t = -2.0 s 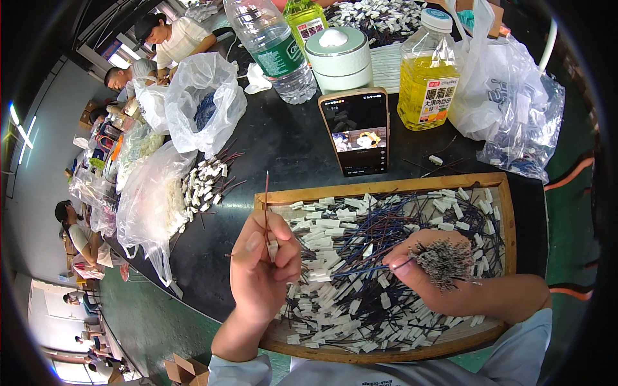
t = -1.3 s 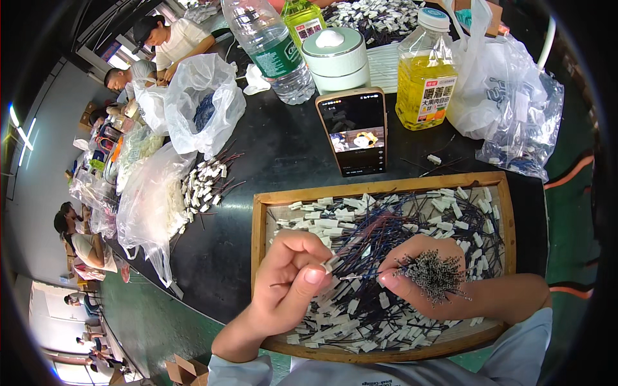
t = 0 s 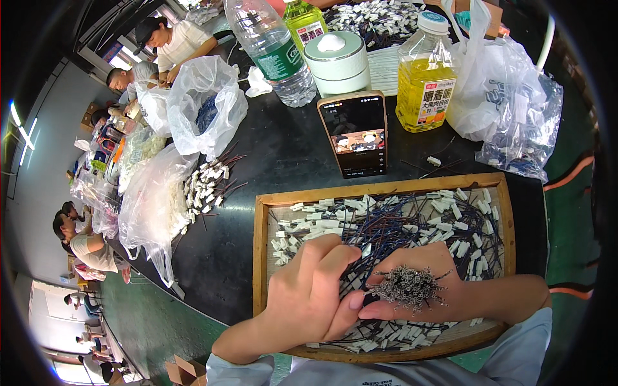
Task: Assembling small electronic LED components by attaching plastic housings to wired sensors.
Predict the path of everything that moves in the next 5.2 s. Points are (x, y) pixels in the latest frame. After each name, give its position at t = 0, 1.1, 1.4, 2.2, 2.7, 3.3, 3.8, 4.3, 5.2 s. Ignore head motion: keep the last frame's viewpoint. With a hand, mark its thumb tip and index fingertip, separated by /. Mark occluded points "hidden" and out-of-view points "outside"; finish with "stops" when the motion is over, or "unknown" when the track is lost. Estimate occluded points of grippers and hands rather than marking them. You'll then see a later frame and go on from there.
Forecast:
bundle of blue wires with metal terminals: (406, 289) (425, 255) (425, 261) (437, 225) hidden hidden (398, 304) (403, 323) (450, 216)
white connector with brown wire: hidden (332, 248) (342, 261) (322, 263) hidden hidden hidden hidden hidden
single blue wire with metal terminal: hidden (375, 245) (370, 262) (368, 253) hidden hidden hidden hidden hidden
left hand: (365, 293)/(349, 245) (330, 256)/(329, 230) (339, 267)/(344, 244) (315, 272)/(321, 251) (418, 328)/(413, 316) (434, 304)/(428, 310) (404, 314)/(383, 305) (409, 350)/(400, 310) (221, 215)/(223, 206)
right hand: (372, 313)/(376, 281) (381, 267)/(387, 253) (379, 272)/(387, 264) (394, 245)/(390, 238) (377, 351)/(364, 324) (389, 254)/(388, 281) (387, 275)/(375, 314) (367, 347)/(353, 333) (413, 226)/(405, 247)

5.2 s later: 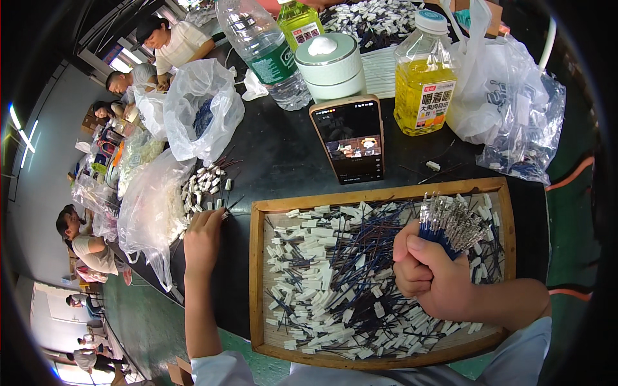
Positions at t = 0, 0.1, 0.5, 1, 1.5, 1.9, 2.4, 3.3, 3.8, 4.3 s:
bundle of blue wires with metal terminals: (448, 227) (441, 229) (437, 231) (433, 231) (433, 229) (431, 232) (425, 236) (421, 242) stops
left hand: (217, 221)/(220, 212) (217, 225)/(219, 217) (212, 223)/(209, 220) (225, 229)/(221, 225) (192, 247)/(188, 245) (198, 236)/(194, 239) (220, 194)/(211, 198) (189, 217)/(197, 219) (222, 196)/(226, 181) (222, 219)/(215, 216)
right hand: (410, 237)/(401, 258) (402, 241)/(394, 261) (401, 242)/(395, 260) (399, 243)/(388, 259) (397, 242)/(389, 259) (394, 247)/(386, 264) (389, 253)/(379, 266) (382, 257)/(374, 273) stops

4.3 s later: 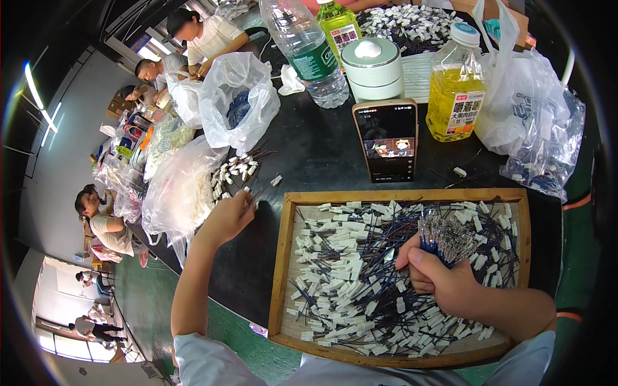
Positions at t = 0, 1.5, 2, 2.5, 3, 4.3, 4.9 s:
bunch of white connectors with brown wires: hidden (218, 251) (216, 255) (229, 240) (255, 239) (241, 218) hidden
left hand: (252, 207)/(246, 204) (206, 232)/(218, 242) (206, 236)/(216, 241) (244, 247)/(247, 256) (257, 244)/(247, 254) (250, 216)/(245, 223) (257, 222)/(249, 224)

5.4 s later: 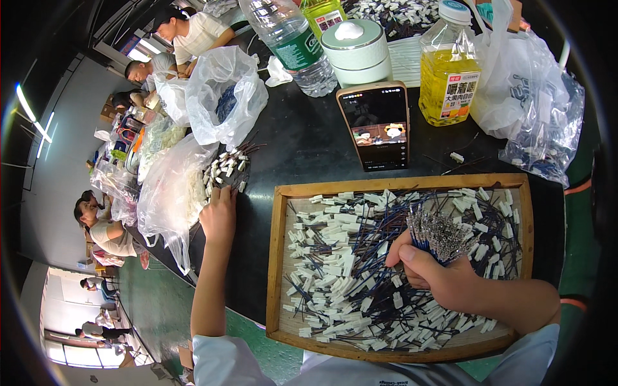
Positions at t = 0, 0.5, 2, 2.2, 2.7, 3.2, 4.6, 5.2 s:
left hand: (231, 193)/(227, 190) (244, 182)/(235, 184) (245, 170)/(244, 180) (242, 176)/(243, 182) (241, 182)/(234, 195) (232, 172)/(230, 180) (230, 170)/(227, 176) (209, 172)/(215, 179)

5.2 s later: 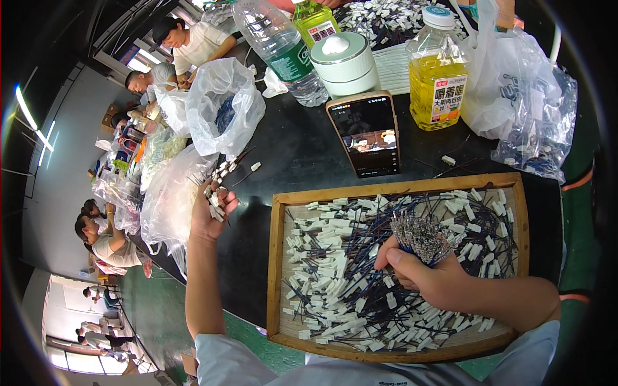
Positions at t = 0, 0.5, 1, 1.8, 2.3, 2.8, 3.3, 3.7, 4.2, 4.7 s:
bundle of blue wires with metal terminals: (421, 238) (422, 238) (420, 237) (425, 239) (452, 220) (435, 264) (435, 281) (412, 310) (432, 274) (465, 226)
bunch of white connectors with brown wires: (215, 201) (218, 204) (220, 204) (248, 203) (247, 194) (292, 201) (322, 256) (344, 286) (285, 215) (289, 215)
left hand: (210, 180)/(215, 187) (208, 186)/(214, 187) (209, 191)/(217, 193) (264, 201)/(269, 207) (245, 187)/(260, 182) (304, 214)/(317, 212) (343, 273)/(339, 265) (361, 299)/(342, 285) (289, 213)/(304, 223) (280, 200)/(295, 206)
right hand: (391, 256)/(381, 268) (390, 254)/(382, 266) (391, 254)/(381, 265) (390, 255)/(381, 267) (412, 233)/(397, 236) (392, 269)/(388, 244) (388, 282)/(390, 275) (396, 311)/(377, 285) (387, 274)/(395, 274) (431, 223)/(419, 239)

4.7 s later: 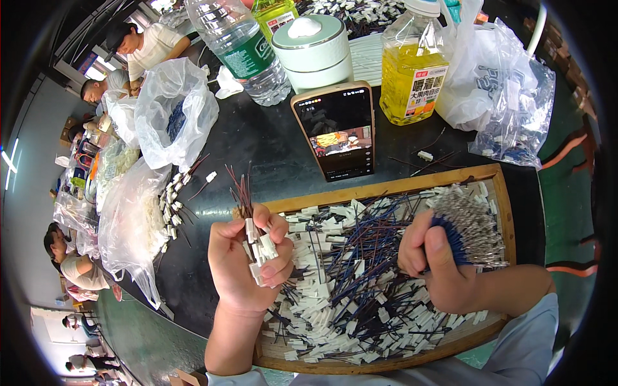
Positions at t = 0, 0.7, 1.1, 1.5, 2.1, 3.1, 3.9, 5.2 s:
bundle of blue wires with metal terminals: (462, 232) (467, 239) (461, 246) (451, 269) (438, 293) (408, 285) (430, 270) (452, 247)
bunch of white connectors with brown wires: (255, 236) (260, 231) (265, 242) (265, 246) (316, 311) (337, 330) (299, 299) (235, 240)
single blue wire with metal terminal: hidden hidden (395, 243) (377, 276) (372, 296) hidden (356, 276) hidden
left hand: (242, 219)/(260, 226) (240, 215)/(263, 207) (246, 224)/(279, 208) (255, 247)/(289, 229) (352, 321)/(355, 285) (353, 311)/(363, 288) (305, 306)/(315, 271) (219, 218)/(244, 205)
right hand: (425, 233)/(409, 250) (435, 245)/(423, 248) (401, 258)/(397, 245) (387, 281)/(390, 268) (382, 310)/(382, 292) (377, 313)/(369, 297) (385, 282)/(374, 265) (399, 250)/(401, 258)

